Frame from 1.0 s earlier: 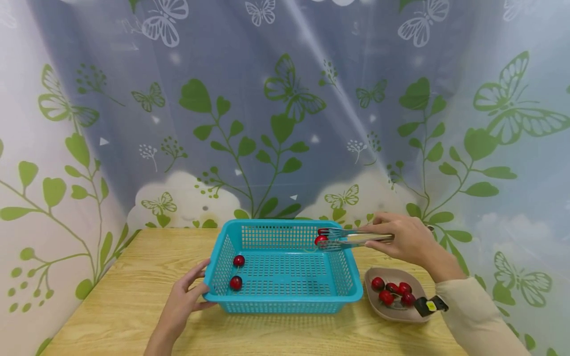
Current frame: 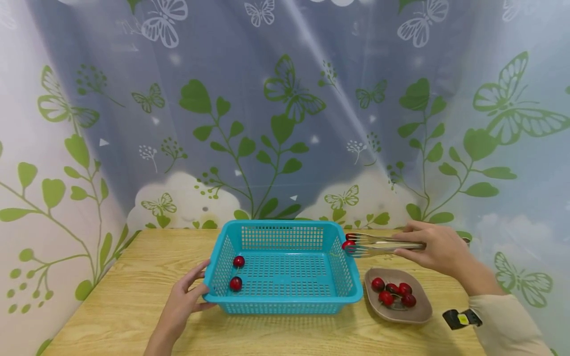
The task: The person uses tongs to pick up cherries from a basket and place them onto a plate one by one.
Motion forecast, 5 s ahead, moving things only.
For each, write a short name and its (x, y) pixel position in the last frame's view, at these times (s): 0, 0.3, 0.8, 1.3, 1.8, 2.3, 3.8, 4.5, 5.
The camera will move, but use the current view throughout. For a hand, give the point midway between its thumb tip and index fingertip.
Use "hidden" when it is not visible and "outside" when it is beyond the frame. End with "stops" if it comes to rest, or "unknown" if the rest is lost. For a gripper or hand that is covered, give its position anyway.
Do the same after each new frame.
metal tongs: (399, 244) (410, 246) (424, 255) (424, 270) (420, 277) (422, 271) (340, 230) (307, 234) (293, 237)
red cherry: (348, 246) (358, 247) (371, 257) (377, 278) (378, 287) (377, 294) stops
right hand: (389, 243) (397, 245) (410, 253) (410, 269) (408, 275) (411, 271) (334, 229) (304, 231) (293, 235)

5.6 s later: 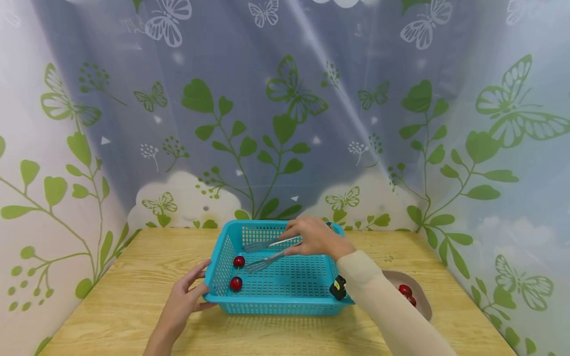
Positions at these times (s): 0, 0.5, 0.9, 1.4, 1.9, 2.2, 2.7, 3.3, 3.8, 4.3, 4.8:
metal tongs: (281, 247) (271, 251) (268, 255) (266, 258) (267, 256) (267, 257) (267, 256) (274, 253) (286, 247) (300, 244) (315, 239)
red cherry: (236, 284) (236, 284) (236, 284) (236, 284) (234, 281) (235, 281) (235, 279) (240, 273) (250, 264) (260, 259) (273, 252)
right hand: (282, 244) (272, 247) (268, 250) (268, 256) (269, 255) (268, 256) (268, 255) (274, 251) (287, 243) (298, 242) (312, 239)

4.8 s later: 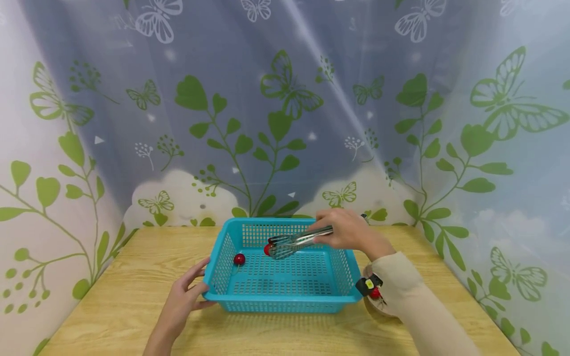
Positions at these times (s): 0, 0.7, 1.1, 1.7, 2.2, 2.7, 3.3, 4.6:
metal tongs: (312, 235) (346, 236) (367, 236) (405, 234) (431, 246) (433, 263) (435, 267) (412, 232)
red cherry: (270, 249) (299, 246) (317, 244) (348, 238) (374, 250) (382, 271) (386, 276) (383, 283)
right hand: (309, 235) (340, 236) (359, 237) (394, 235) (418, 247) (419, 262) (421, 267) (398, 232)

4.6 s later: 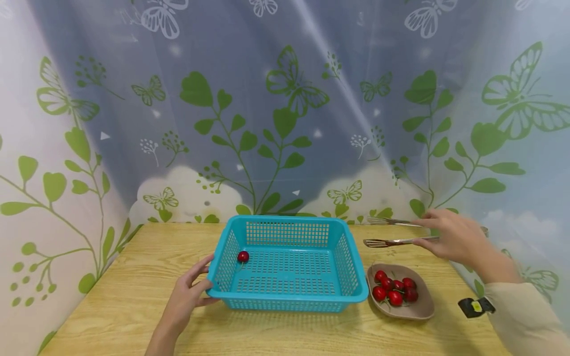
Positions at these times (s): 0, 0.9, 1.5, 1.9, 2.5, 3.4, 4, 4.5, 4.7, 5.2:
metal tongs: (419, 232) (338, 226) (314, 235) (305, 237) (284, 240) (273, 246) (275, 244) (278, 243) (279, 242) (284, 240)
right hand: (404, 232) (330, 225) (312, 232) (303, 233) (284, 234) (273, 244) (276, 242) (278, 241) (279, 240) (284, 238)

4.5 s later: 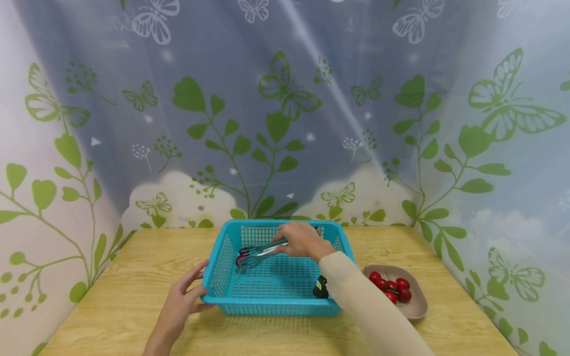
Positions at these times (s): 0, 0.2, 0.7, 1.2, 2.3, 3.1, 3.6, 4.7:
metal tongs: (273, 246) (273, 245) (279, 242) (285, 238) (346, 234) (400, 241) (423, 252) (445, 276)
red cherry: (240, 260) (240, 259) (245, 255) (249, 251) (301, 240) (343, 239) (365, 246) (390, 272)
right hand: (273, 244) (273, 243) (279, 241) (284, 238) (341, 233) (386, 239) (409, 250) (429, 274)

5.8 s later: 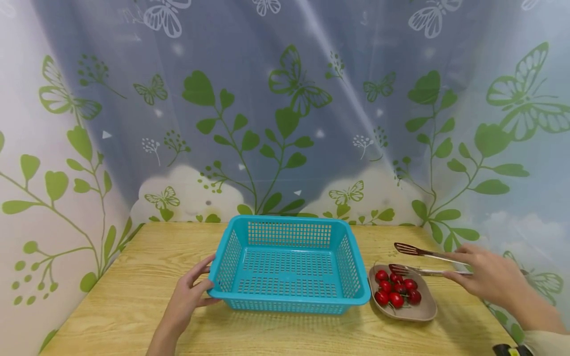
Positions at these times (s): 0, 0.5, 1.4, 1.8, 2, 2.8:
metal tongs: (452, 265) (442, 251) (444, 259) (442, 262) stops
right hand: (433, 264) (425, 247) (432, 251) (432, 254) (430, 257) (428, 260)

